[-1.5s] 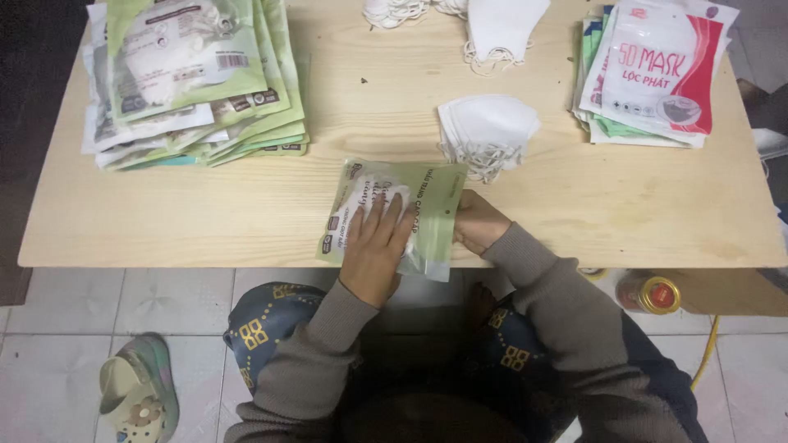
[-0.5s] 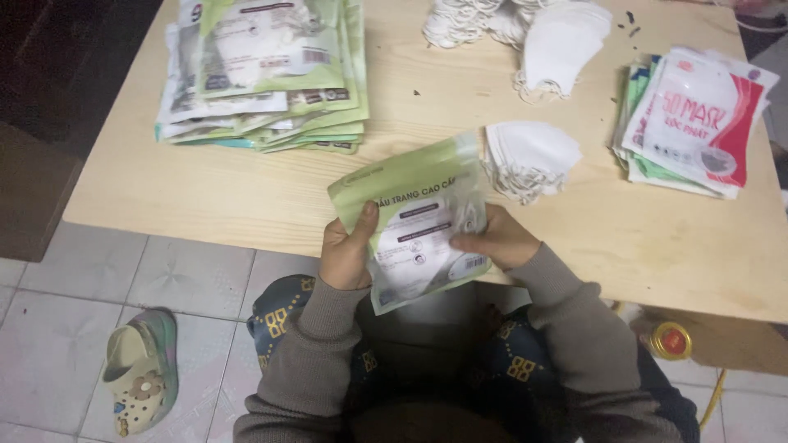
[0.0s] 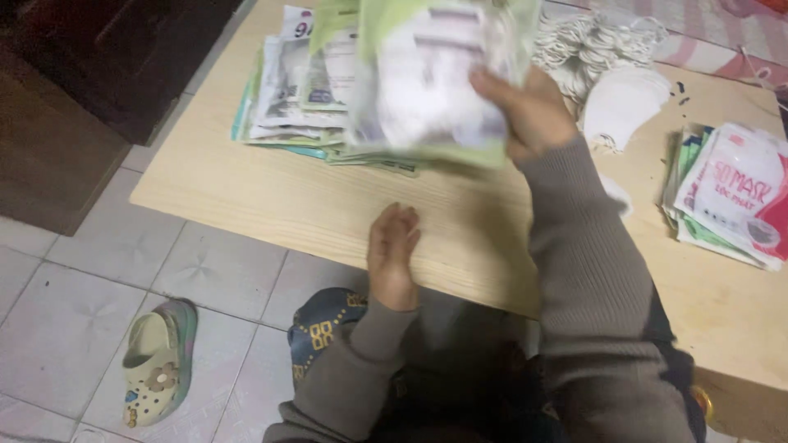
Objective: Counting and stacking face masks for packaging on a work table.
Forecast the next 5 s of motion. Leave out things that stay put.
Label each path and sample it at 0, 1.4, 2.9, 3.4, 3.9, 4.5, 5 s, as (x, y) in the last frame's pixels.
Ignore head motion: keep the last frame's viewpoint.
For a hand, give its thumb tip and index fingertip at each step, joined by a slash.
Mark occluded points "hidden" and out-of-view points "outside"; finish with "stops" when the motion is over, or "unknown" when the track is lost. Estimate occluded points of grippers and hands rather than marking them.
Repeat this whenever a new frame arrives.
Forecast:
green mask pouch: (437, 76) (239, 56) stops
stack of white face masks: hidden hidden (467, 210) (466, 204) (459, 211) (440, 198) (434, 194)
left hand: (404, 227)/(396, 205) (471, 209)/(467, 189) (449, 180)/(454, 183) (430, 166)/(444, 161) (443, 179)/(457, 177) (418, 171)/(431, 167) (419, 169)/(430, 163)
right hand: (466, 82)/(473, 52) (557, 159)/(581, 130) (474, 194)/(483, 177) (492, 184)/(494, 172) (484, 179)/(484, 168) (500, 179)/(533, 124) (545, 159)/(551, 148)

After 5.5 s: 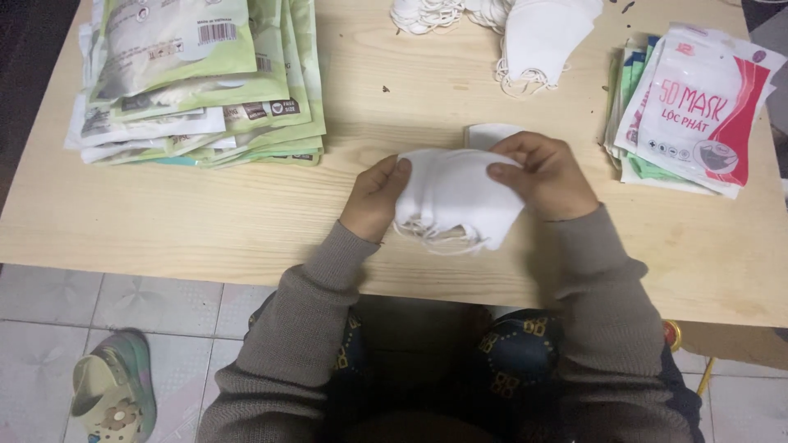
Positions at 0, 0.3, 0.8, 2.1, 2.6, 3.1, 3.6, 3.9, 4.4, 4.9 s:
stack of white face masks: (437, 197) (445, 197) (415, 181) (427, 189) (419, 184) (437, 189) (436, 192) (429, 188) (424, 186) (441, 200)
left hand: (403, 163)/(418, 158) (414, 164)/(430, 157) (394, 156)/(408, 147) (402, 158)/(413, 149) (396, 157)/(406, 146) (402, 157)/(416, 150) (414, 159)/(421, 148) (403, 158)/(413, 145) (395, 157)/(405, 144) (406, 159)/(420, 148)
right hand: (492, 168)/(492, 152) (469, 172)/(469, 157) (520, 140)/(521, 127) (506, 158)/(534, 116) (543, 126)/(551, 120) (474, 165)/(480, 156) (467, 164)/(471, 158) (511, 150)/(534, 118) (536, 136)/(541, 130) (474, 173)/(475, 158)

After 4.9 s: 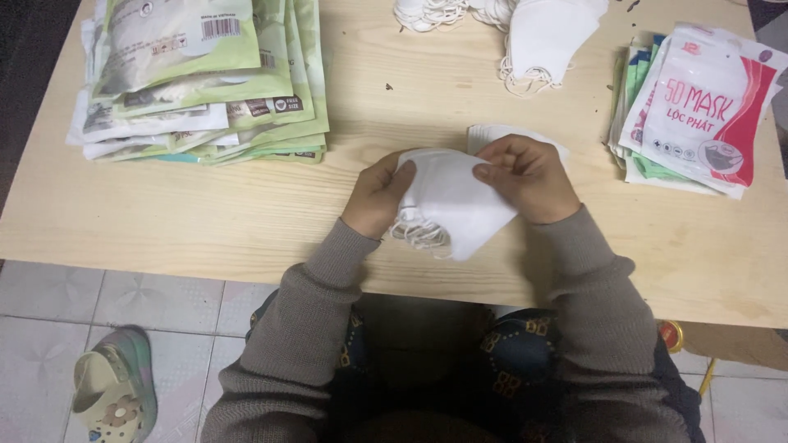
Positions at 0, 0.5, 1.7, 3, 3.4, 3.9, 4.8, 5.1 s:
left hand: (409, 158)/(422, 147) (420, 167)/(434, 156) (431, 176)/(442, 163) (415, 165)/(419, 152) (418, 167)/(423, 153) (424, 165)/(431, 157) (417, 170)/(417, 154) (415, 171)/(417, 160)
right hand: (476, 172)/(478, 157) (462, 174)/(464, 161) (466, 173)/(464, 165) (454, 197)/(459, 187) (456, 199)/(456, 190) (440, 190)/(453, 188) (506, 158)/(541, 115) (526, 151)/(539, 129)

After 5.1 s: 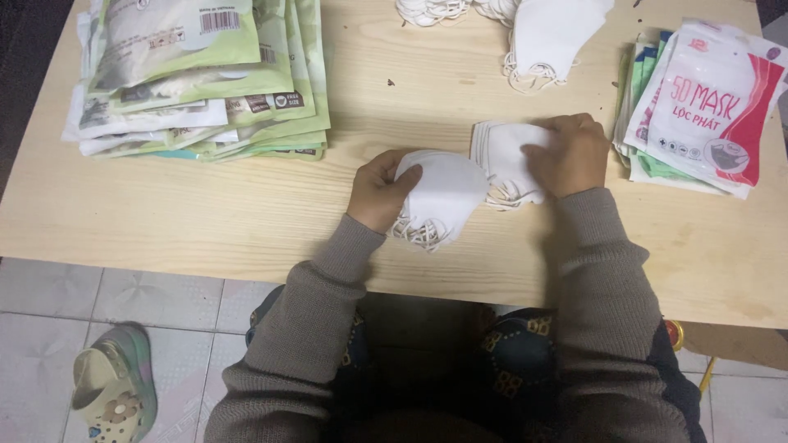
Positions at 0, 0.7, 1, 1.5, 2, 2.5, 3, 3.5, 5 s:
left hand: (418, 167)/(420, 156) (421, 164)/(422, 153) (423, 164)/(424, 154) (428, 165)/(429, 152) (422, 163)/(423, 150) (424, 164)/(423, 151) (424, 164)/(424, 151) (422, 162)/(422, 151) (416, 174)/(432, 171)
right hand: (531, 147)/(545, 125) (478, 172)/(486, 161) (466, 174)/(473, 168) (512, 146)/(530, 121) (524, 148)/(538, 125) (536, 135)/(535, 127) (539, 123)/(535, 121) (514, 143)/(513, 135) (553, 123)/(559, 120)

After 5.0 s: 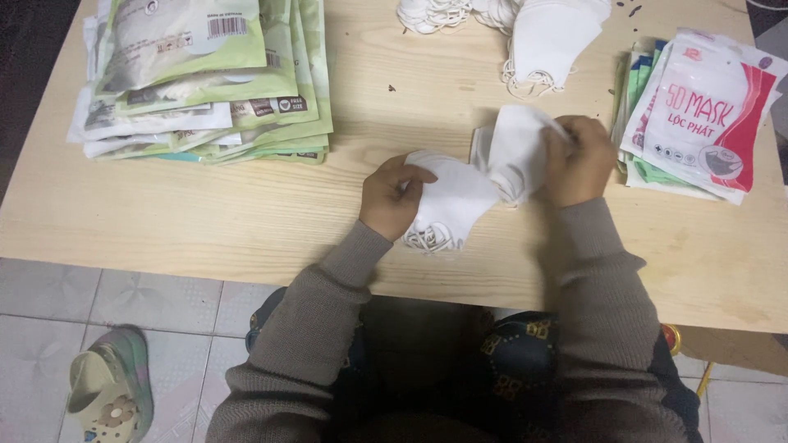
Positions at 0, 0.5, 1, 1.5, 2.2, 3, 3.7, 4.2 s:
stack of white face masks: (497, 165) (497, 165) (497, 165) (497, 165) (505, 179) (458, 173) (451, 192) (414, 150)
stack of white face masks: (448, 199) (448, 200) (451, 199) (442, 199) (434, 195) (430, 227) (430, 227) (430, 213)
left hand: (417, 178)/(433, 176) (422, 161)/(429, 157) (427, 167)/(428, 167) (420, 166)/(419, 167) (418, 160)/(427, 158) (421, 159)/(430, 153) (422, 162)/(432, 156) (367, 134)/(372, 119)
right hand: (551, 130)/(557, 126) (486, 161)/(492, 152) (517, 141)/(520, 137) (525, 155)/(541, 131) (546, 146)/(554, 132) (490, 155)/(501, 147) (472, 171)/(478, 161) (452, 168)/(454, 158)

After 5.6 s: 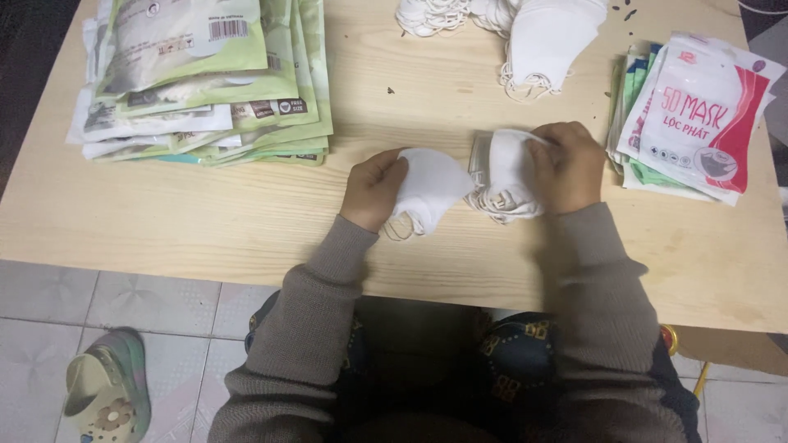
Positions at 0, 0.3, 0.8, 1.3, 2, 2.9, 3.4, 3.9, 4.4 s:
stack of white face masks: (428, 187) (424, 190) (445, 202) (430, 191) (429, 191) (428, 188) (441, 201) (436, 193) (431, 191)
left hand: (404, 157)/(413, 148) (412, 162)/(422, 156) (427, 169)/(436, 160) (413, 157)/(421, 150) (409, 155)/(418, 148) (405, 156)/(413, 147) (418, 164)/(428, 156) (417, 161)/(422, 151) (412, 158)/(416, 146)
right hand: (532, 144)/(535, 134) (495, 167)/(500, 152) (454, 176)/(459, 165) (512, 162)/(535, 130) (518, 160)/(534, 136) (547, 138)/(550, 134) (462, 175)/(468, 164) (496, 152)/(502, 141) (523, 161)/(534, 133)

